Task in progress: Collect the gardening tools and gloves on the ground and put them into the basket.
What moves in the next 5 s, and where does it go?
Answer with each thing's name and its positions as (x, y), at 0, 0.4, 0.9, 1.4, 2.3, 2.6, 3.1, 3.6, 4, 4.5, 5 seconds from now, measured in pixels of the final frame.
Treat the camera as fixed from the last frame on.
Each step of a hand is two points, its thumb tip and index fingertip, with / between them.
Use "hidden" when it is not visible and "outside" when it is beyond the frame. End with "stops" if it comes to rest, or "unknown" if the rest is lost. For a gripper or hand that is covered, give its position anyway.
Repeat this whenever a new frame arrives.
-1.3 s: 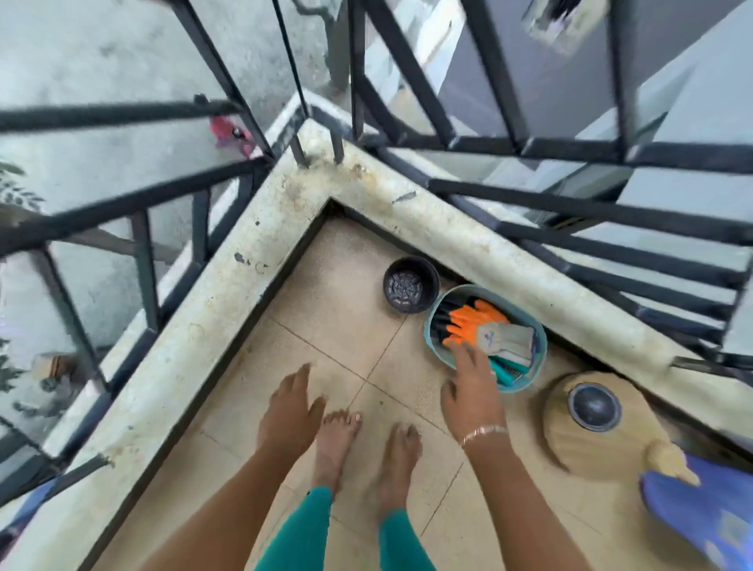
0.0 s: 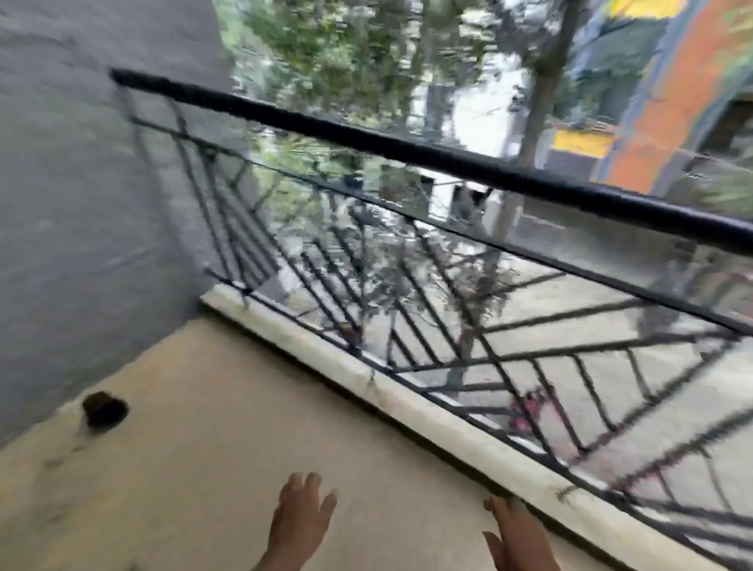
black plastic plant pot: (105, 410) (105, 410) (105, 410) (105, 410) (105, 410) (105, 410) (100, 410) (86, 403) (12, 346) outside (70, 252)
left hand: (339, 481)/(321, 475) (111, 462)/(98, 470) outside (8, 387)/(8, 397) outside (17, 380)/(29, 387) (90, 429)/(97, 431) (74, 410)/(75, 418) outside outside (20, 248)/(22, 243)
right hand: (473, 532)/(468, 495) (269, 425)/(255, 398) (196, 328)/(186, 324) (115, 304)/(104, 304) (23, 293)/(20, 297) (43, 350)/(43, 353) (106, 408)/(93, 408) (73, 384)/(70, 387) (25, 330)/(7, 328) outside (69, 253)/(66, 242)

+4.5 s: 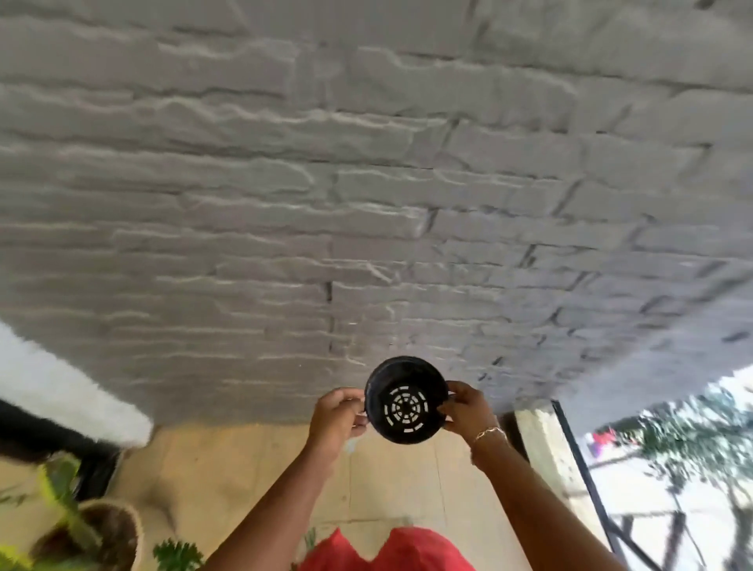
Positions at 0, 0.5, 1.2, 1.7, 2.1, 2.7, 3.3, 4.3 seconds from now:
black plastic plant pot: (406, 399) (556, 546) hidden hidden hidden hidden hidden hidden
left hand: (360, 404)/(367, 399) (503, 500)/(519, 512) unknown
right hand: (441, 413)/(434, 391) outside unknown

